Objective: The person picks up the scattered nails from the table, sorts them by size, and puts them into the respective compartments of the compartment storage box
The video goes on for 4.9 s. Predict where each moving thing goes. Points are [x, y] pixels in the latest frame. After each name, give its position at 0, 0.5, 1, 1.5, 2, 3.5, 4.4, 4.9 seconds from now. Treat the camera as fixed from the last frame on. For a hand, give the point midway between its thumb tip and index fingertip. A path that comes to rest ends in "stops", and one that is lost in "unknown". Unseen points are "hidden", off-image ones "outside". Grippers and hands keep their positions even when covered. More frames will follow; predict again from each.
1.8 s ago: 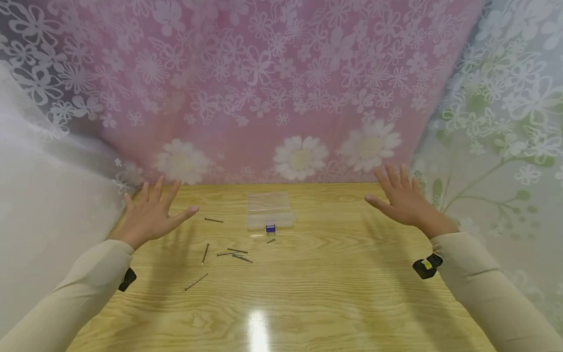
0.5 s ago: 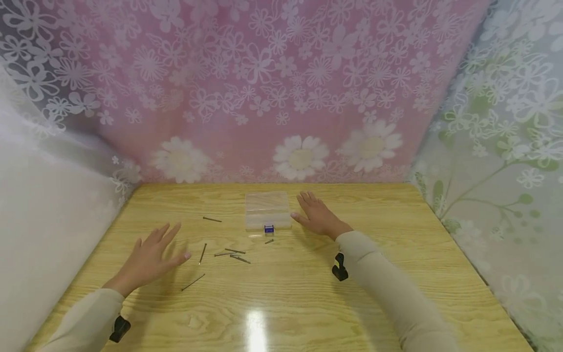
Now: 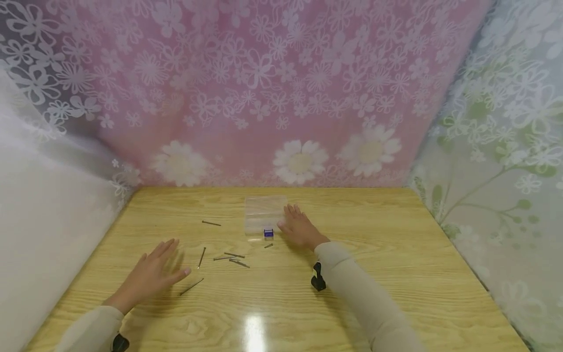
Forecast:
long metal nail: [192, 286] [192, 286] [192, 286] [192, 286] [193, 285] [198, 278] [243, 230] [256, 211]
left hand: [192, 253] [190, 268] [192, 280] [194, 290] [191, 294] [195, 283] [241, 231] [256, 211]

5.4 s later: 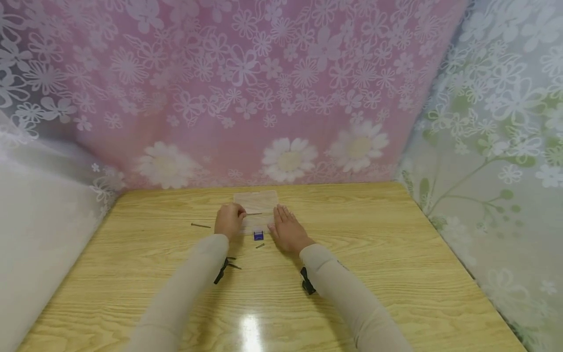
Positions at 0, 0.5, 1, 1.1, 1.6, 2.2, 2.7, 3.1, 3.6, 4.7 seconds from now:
long metal nail: [201, 225] [201, 225] [201, 225] [201, 225] [201, 225] [201, 225] [201, 225] [202, 227] [202, 226] [236, 211]
left hand: [252, 213] [253, 216] [252, 214] [250, 211] [226, 209] [199, 218] [201, 223] [201, 224] [201, 226] [233, 212]

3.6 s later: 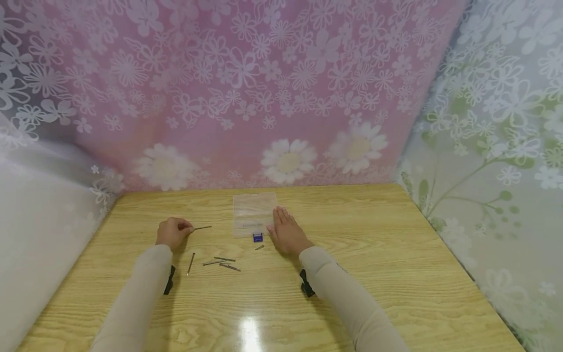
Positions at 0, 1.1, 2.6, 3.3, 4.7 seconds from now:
long metal nail: [201, 228] [235, 213] [251, 221] [252, 225] hidden
left hand: [200, 228] [232, 214] [252, 217] [242, 216] [213, 265]

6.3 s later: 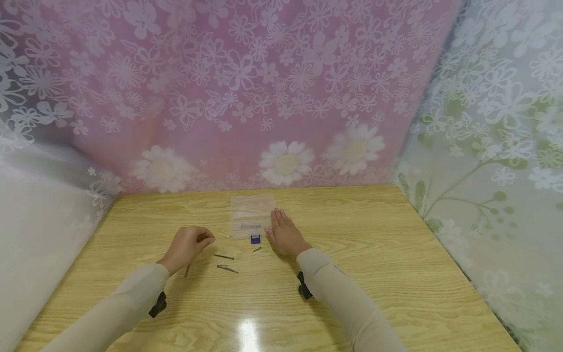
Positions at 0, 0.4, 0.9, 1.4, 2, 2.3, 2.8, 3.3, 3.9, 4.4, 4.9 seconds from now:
long metal nail: [224, 238] [233, 226] [245, 216] [249, 221] [250, 224] [250, 224] [250, 224] hidden hidden hidden hidden
left hand: [221, 239] [231, 227] [244, 216] [249, 218] [250, 218] [249, 216] [234, 219] [208, 231] [191, 254] [195, 268] [190, 269]

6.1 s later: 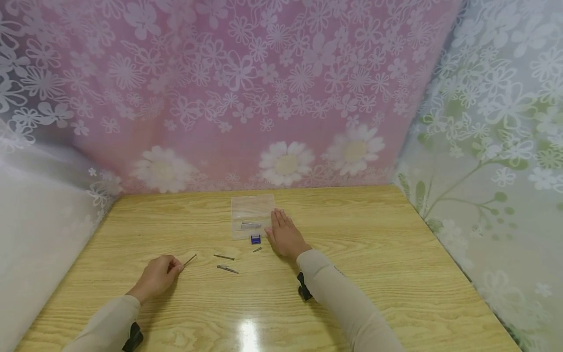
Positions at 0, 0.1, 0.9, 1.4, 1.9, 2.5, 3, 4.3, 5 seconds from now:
long metal nail: [188, 261] [187, 259] [202, 236] [223, 221] [242, 217] [249, 222] [250, 223] hidden hidden
left hand: [189, 268] [188, 267] [201, 240] [221, 225] [240, 218] [249, 219] [249, 219] [223, 252] [224, 256]

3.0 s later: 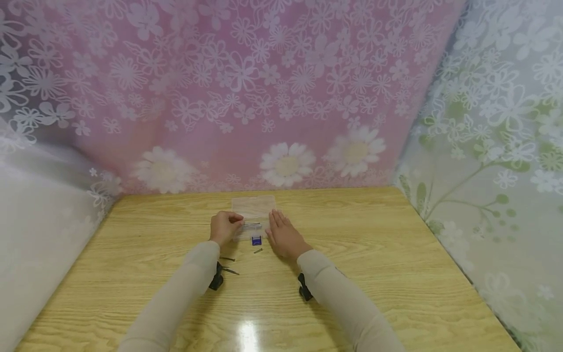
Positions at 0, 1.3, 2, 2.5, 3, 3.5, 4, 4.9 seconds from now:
long metal nail: [226, 258] [226, 258] [226, 258] [228, 254] [234, 234] [242, 222] [248, 216] [251, 222]
left hand: [250, 220] [224, 253] [225, 257] [226, 254] [232, 235] [240, 221] [246, 216] [252, 217]

